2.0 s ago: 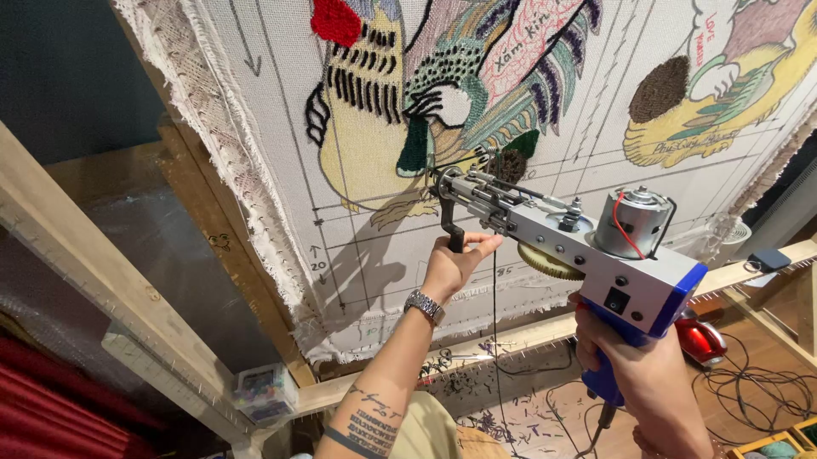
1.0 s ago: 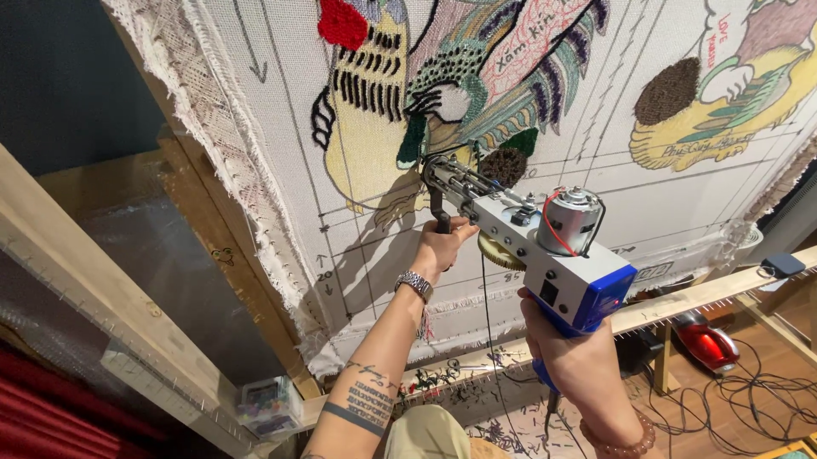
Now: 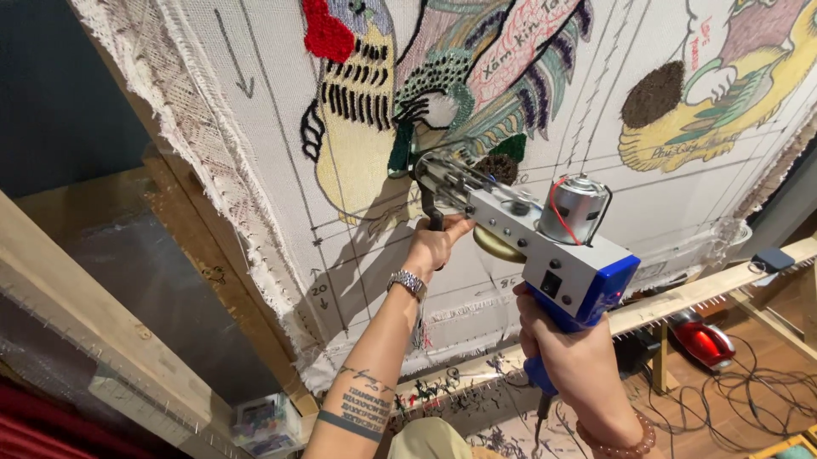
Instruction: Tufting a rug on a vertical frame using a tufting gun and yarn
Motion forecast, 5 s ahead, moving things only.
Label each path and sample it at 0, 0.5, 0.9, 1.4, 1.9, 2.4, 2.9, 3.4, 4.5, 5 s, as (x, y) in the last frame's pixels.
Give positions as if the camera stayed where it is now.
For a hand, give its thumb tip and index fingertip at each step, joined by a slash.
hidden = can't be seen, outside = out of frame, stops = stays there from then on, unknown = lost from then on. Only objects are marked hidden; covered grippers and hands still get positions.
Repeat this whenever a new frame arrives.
blue and silver tufting gun: (536, 240) (548, 228) (554, 215) (593, 237) (668, 265) (700, 280) (648, 278) (622, 268) (551, 237) (557, 226)
dark green yarn strand: hidden hidden hidden (536, 306) (544, 326) (555, 338) (530, 342) (522, 335) hidden hidden
left hand: (474, 219)/(468, 217) (479, 209)/(476, 213) (482, 194)/(479, 198) (509, 220)/(500, 216) (547, 251)/(518, 246) (561, 263)/(564, 264) (538, 278)/(543, 279) (527, 276)/(533, 267) (484, 233)/(487, 226) (489, 220)/(491, 214)
right hand: (521, 303)/(519, 291) (530, 287)/(524, 279) (535, 277)/(533, 269) (580, 303)/(567, 277) (661, 345)/(638, 315) (698, 365)/(664, 325) (647, 355)/(625, 326) (622, 338)/(608, 312) (548, 301)/(542, 293) (551, 286)/(547, 275)

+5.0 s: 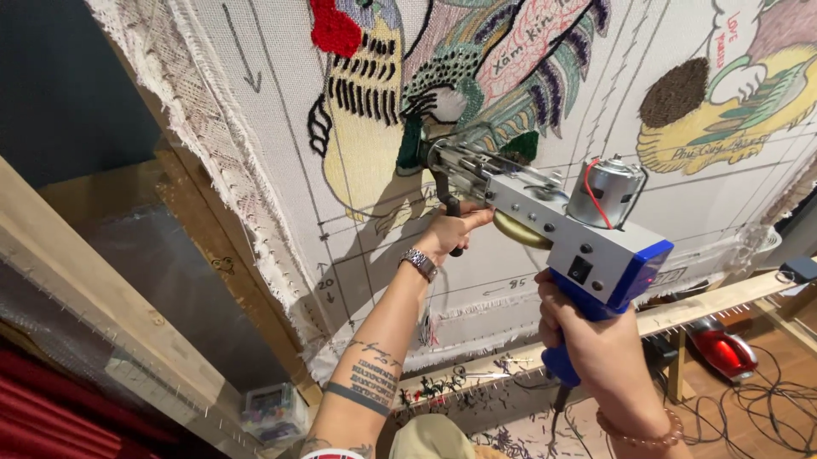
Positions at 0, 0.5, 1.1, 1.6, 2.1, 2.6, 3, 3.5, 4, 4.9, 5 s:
blue and silver tufting gun: (559, 227) (569, 206) (610, 220) (683, 260) (726, 267) (706, 266) (654, 263) (622, 257) (558, 242) (565, 217) (567, 214)
dark green yarn strand: hidden hidden (551, 288) (544, 322) (559, 329) (546, 335) (525, 332) (511, 330) (490, 314) (515, 277) (517, 279)
left hand: (493, 218)/(495, 213) (498, 196)/(498, 200) (523, 217)/(527, 215) (553, 242)/(561, 233) (576, 245)/(577, 255) (568, 264)/(572, 267) (546, 278)/(552, 271) (534, 267)/(539, 256) (504, 234)/(500, 238) (503, 210)/(505, 210) (501, 210)/(505, 211)
right hand: (546, 287)/(544, 277) (551, 273)/(547, 265) (601, 293)/(587, 265) (676, 339)/(654, 309) (721, 349)/(689, 314) (704, 353)/(671, 321) (655, 343)/(631, 317) (621, 331)/(602, 308) (556, 310)/(549, 297) (557, 279)/(548, 274) (556, 278)/(549, 273)

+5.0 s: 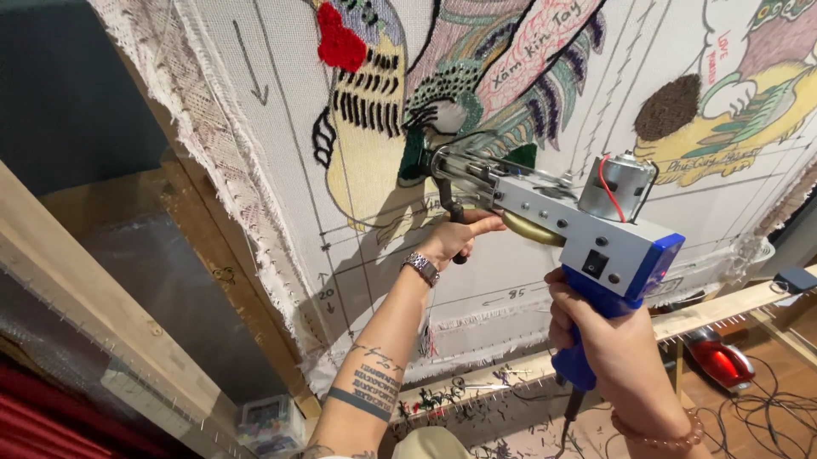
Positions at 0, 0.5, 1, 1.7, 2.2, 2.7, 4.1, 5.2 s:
blue and silver tufting gun: (567, 224) (577, 209) (639, 248) (709, 289) (707, 304) (656, 297) (558, 259) (561, 230)
dark green yarn strand: (517, 289) (530, 301) (544, 315) (557, 339) (574, 348) (530, 346) (497, 323) hidden
left hand: (501, 220)/(504, 221) (503, 204)/(507, 205) (533, 235)/(543, 234) (554, 263)/(560, 245) (443, 200)/(454, 197) (517, 283)/(525, 266) (498, 243)/(495, 245) (497, 220)/(495, 221)
right hand: (557, 288)/(550, 282) (561, 276)/(554, 270) (636, 319)/(612, 286) (701, 364)/(668, 326) (694, 372)/(664, 335) (652, 370)/(636, 348) (551, 320)/(543, 309) (547, 291)/(540, 283)

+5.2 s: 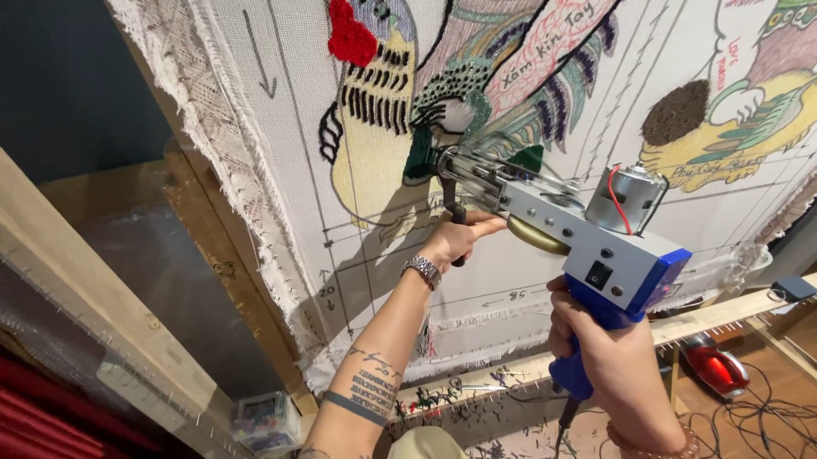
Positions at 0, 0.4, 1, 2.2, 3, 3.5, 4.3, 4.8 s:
blue and silver tufting gun: (572, 235) (582, 225) (666, 269) (651, 286) (565, 257) (569, 241) (587, 226) (674, 281)
dark green yarn strand: hidden hidden (558, 326) (542, 351) (512, 324) (520, 305) (535, 272) (551, 329)
left hand: (505, 222)/(502, 223) (507, 212)/(506, 213) (546, 250)/(554, 240) (544, 289)/(544, 287) (505, 244)/(502, 244) (504, 232)/(509, 229) (514, 215)/(517, 222) (558, 259)/(561, 257)
right hand: (558, 296)/(550, 288) (566, 289)/(557, 278) (658, 341)/(636, 310) (651, 361)/(627, 333) (564, 322)/(555, 310) (561, 303)/(552, 294) (573, 289)/(563, 275) (669, 352)/(644, 319)

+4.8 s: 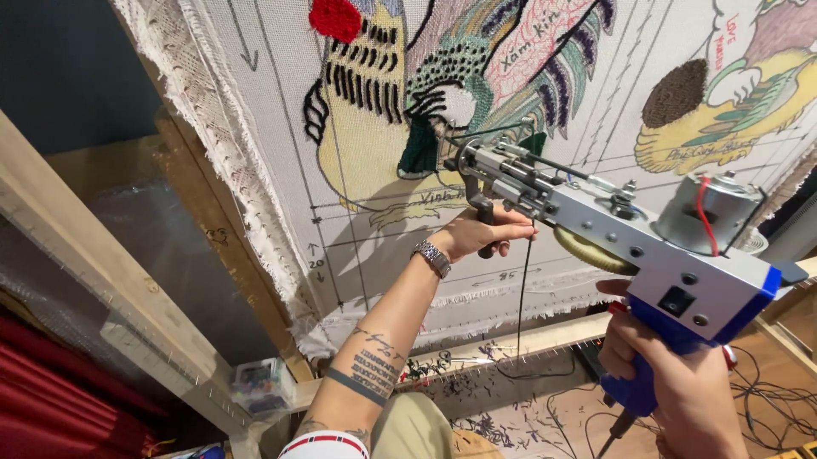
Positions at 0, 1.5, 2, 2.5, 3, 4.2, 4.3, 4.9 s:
blue and silver tufting gun: (633, 252) (663, 319) (672, 321) (672, 323) (671, 334) (537, 404) (528, 415) outside
dark green yarn strand: (522, 300) hidden hidden hidden hidden hidden hidden outside
left hand: (530, 233)/(536, 231) (434, 177)/(441, 181) (445, 146)/(432, 138) (434, 160)/(430, 162) (441, 130)/(434, 122) (456, 407)/(453, 399) (446, 424)/(444, 417) (447, 436)/(445, 435)
right hand: (616, 315)/(598, 286) (655, 383)/(631, 347) (660, 387)/(640, 361) (662, 389)/(638, 356) (659, 397)/(638, 363) outside/(576, 431) outside/(561, 441) outside

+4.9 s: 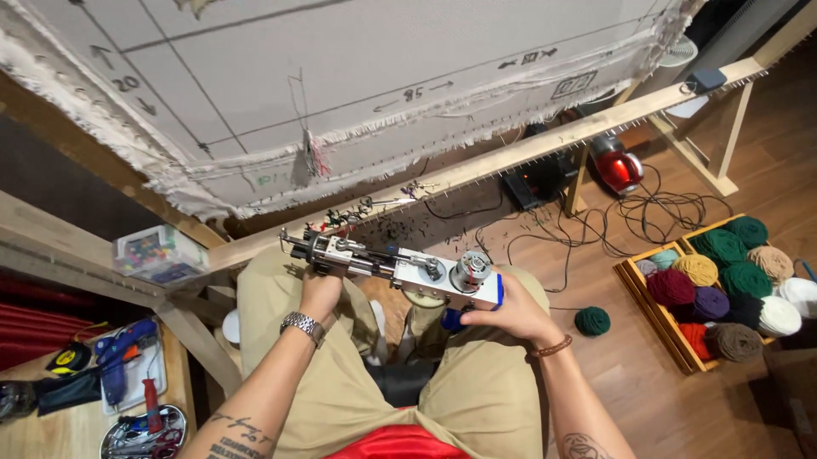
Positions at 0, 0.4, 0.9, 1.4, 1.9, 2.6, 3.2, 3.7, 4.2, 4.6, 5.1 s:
blue and silver tufting gun: (428, 277) (427, 282) (427, 290) (413, 309) (398, 311) stops
dark green yarn strand: (562, 309) (562, 309) (562, 309) (562, 309) (562, 309) (562, 309) (480, 244) (467, 188) (503, 145) (523, 118) (497, 138)
left hand: (348, 266)/(348, 266) (353, 275)/(338, 264) (369, 300)/(344, 277) (355, 298)/(348, 298) (407, 163)/(410, 170) (458, 184)/(457, 187) (446, 203)/(446, 199) (447, 206)/(450, 198) (484, 163)/(482, 167) (488, 136)/(489, 137) (410, 158)/(412, 155)
right hand: (463, 321)/(466, 283) (466, 319)/(483, 277) (476, 328)/(496, 288) (481, 316)/(492, 278) (516, 211)/(517, 217) (461, 268)/(462, 259) (455, 268)/(452, 264) (450, 223)/(448, 223) (493, 156)/(492, 147) (492, 175)/(489, 164) (541, 145)/(538, 149)

